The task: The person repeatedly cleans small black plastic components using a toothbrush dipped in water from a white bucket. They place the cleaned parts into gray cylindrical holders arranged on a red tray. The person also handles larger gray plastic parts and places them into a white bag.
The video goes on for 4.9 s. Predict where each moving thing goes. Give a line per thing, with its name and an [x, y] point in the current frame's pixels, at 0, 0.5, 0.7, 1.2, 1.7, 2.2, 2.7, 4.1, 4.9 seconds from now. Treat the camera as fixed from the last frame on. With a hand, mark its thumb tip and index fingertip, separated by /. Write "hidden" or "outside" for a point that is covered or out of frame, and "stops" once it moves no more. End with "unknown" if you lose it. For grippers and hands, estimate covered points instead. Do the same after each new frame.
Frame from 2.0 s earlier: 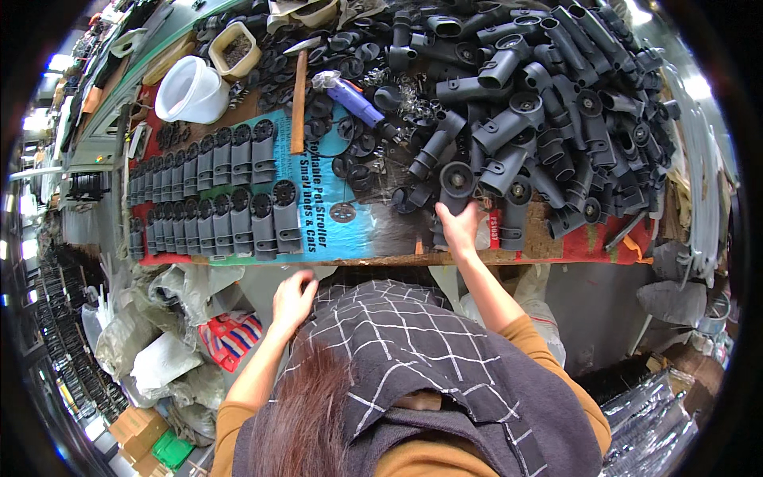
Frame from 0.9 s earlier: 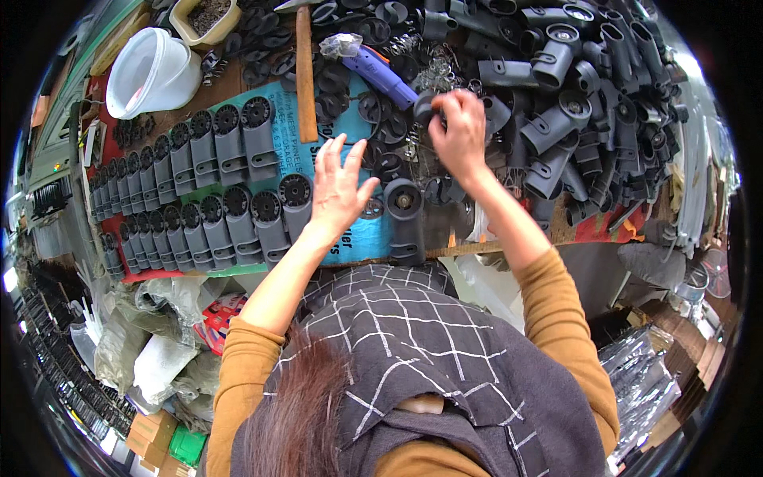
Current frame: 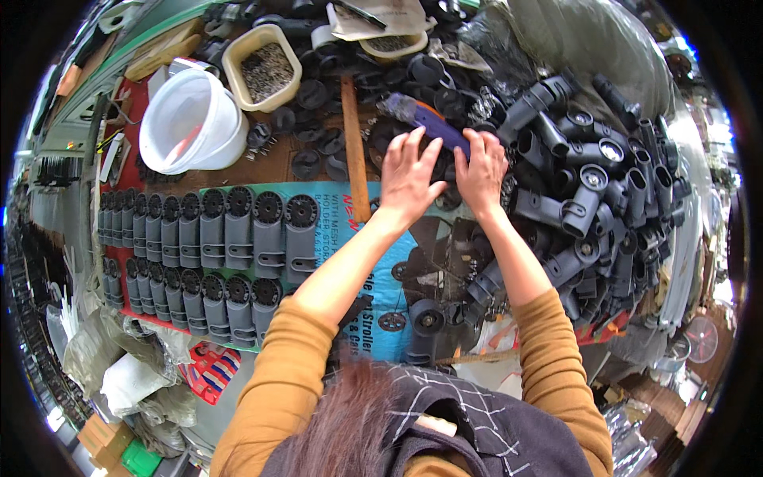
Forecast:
wooden-handled hammer: [354, 145] [333, 146] [202, 188] [141, 167] [171, 180] stops
purple electric screwdriver: [432, 124] [420, 118] [419, 118] [433, 100] [491, 41] [500, 55] stops
bunch of black round plastic caps: [312, 110] [312, 110] [312, 110] [312, 110] [312, 110] [351, 116] [405, 144] [406, 132] [406, 132]
left hand: [436, 186]/[433, 138] [340, 228]/[323, 196] [262, 295]/[229, 262] [156, 173]/[158, 176] [160, 192]/[155, 189] [339, 133]/[314, 116] [412, 220]/[395, 180] [407, 308]/[397, 304] [409, 316]/[405, 285]
right hand: [456, 152]/[467, 131] [436, 144]/[442, 118] [438, 143]/[443, 117] [447, 123]/[457, 91] [499, 52]/[511, 32] [325, 104]/[318, 81] [445, 134]/[447, 126] [425, 311]/[430, 310] [424, 310]/[428, 293]

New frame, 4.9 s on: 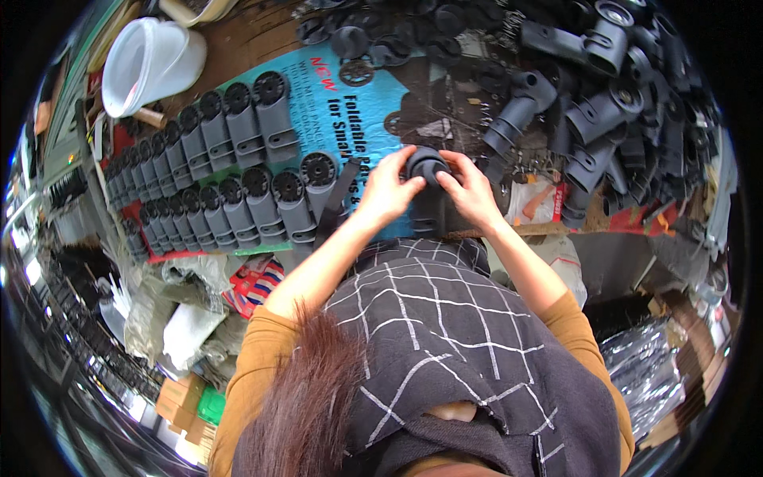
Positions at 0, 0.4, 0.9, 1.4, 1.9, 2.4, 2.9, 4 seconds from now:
gray plastic stroller joint: [427, 200] [430, 200] [431, 198] [421, 149] [377, 130] [358, 94] [332, 5] [393, 21]
round ridged plastic cap: [426, 167] [429, 164] [428, 164] [420, 125] [382, 91] [368, 53] outside [414, 10]
left hand: [420, 181]/[411, 146] [426, 177]/[414, 145] [426, 174]/[421, 144] [411, 136]/[375, 109] [297, 79]/[361, 70] [294, 37]/[346, 36] outside outside
right hand: [437, 173]/[441, 153] [441, 169]/[443, 152] [437, 165]/[438, 149] [411, 178]/[430, 138] [375, 177]/[390, 126] [359, 56]/[397, 74] outside [366, 45]/[395, 19]

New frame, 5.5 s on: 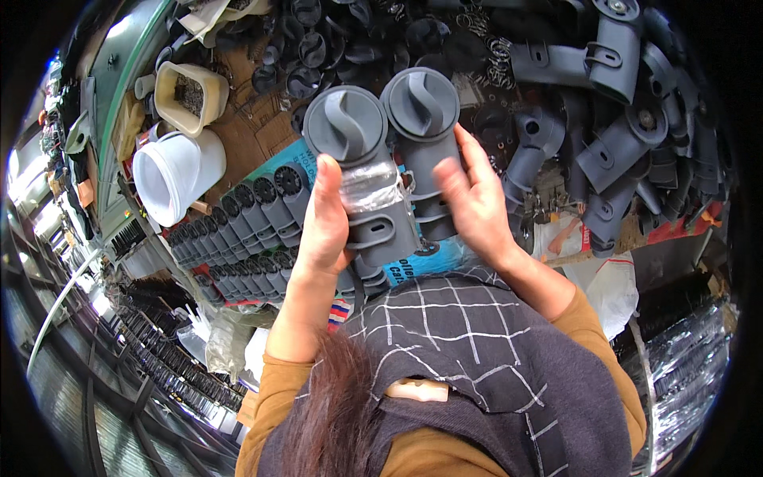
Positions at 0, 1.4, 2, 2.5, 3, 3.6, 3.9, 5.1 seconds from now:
gray plastic stroller joint: [428, 157] [430, 173] [512, 263] [535, 317] [589, 349] hidden hidden hidden
round ridged plastic cap: [421, 104] [444, 134] [519, 236] [554, 291] hidden hidden hidden hidden
left hand: [316, 157]/[374, 149] [179, 80]/[188, 74] [507, 254]/[510, 199] [548, 299]/[558, 262] [581, 299]/[589, 280] [524, 281]/[533, 263] [507, 291]/[507, 272] [422, 226]/[421, 208]
right hand: [427, 171]/[449, 119] [435, 177]/[430, 155] [492, 279]/[545, 238] [561, 303]/[566, 285] [596, 360]/[601, 321] [608, 288]/[611, 285] [604, 189]/[627, 178] [457, 212]/[449, 199]

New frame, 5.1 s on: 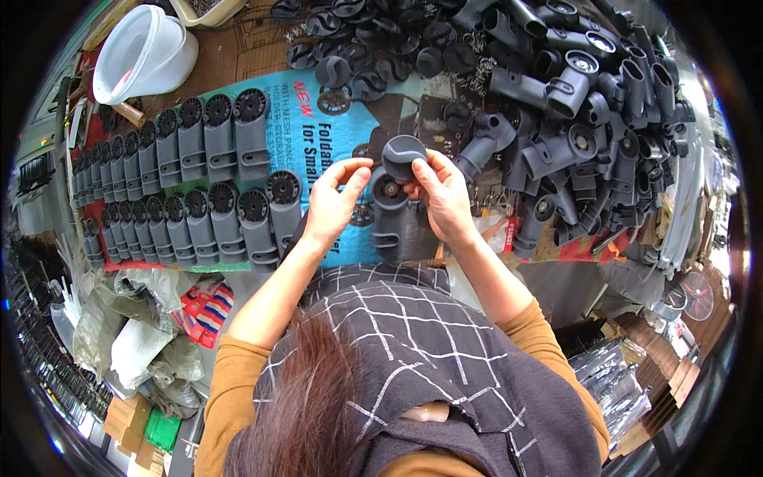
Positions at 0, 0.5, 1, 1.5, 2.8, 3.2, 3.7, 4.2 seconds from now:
gray plastic stroller joint: [389, 215] [389, 215] [388, 219] [383, 228] [378, 228] [377, 229] [384, 204] [381, 217]
round ridged plastic cap: [404, 156] [387, 180] [389, 183] [386, 195] [380, 196] [379, 198] [379, 177] [383, 185]
left hand: [371, 175]/[369, 164] [376, 187]/[367, 165] [378, 188]/[374, 163] [376, 206]/[376, 176] [372, 210]/[374, 179] [368, 212]/[372, 181] [381, 195]/[362, 163] [328, 149]/[374, 162]
right hand: [413, 162]/[404, 154] [400, 183]/[412, 183] [397, 188]/[401, 170] [393, 204]/[398, 179] [388, 200]/[390, 183] [385, 199]/[390, 184] [372, 209]/[397, 177] [369, 249]/[375, 204]

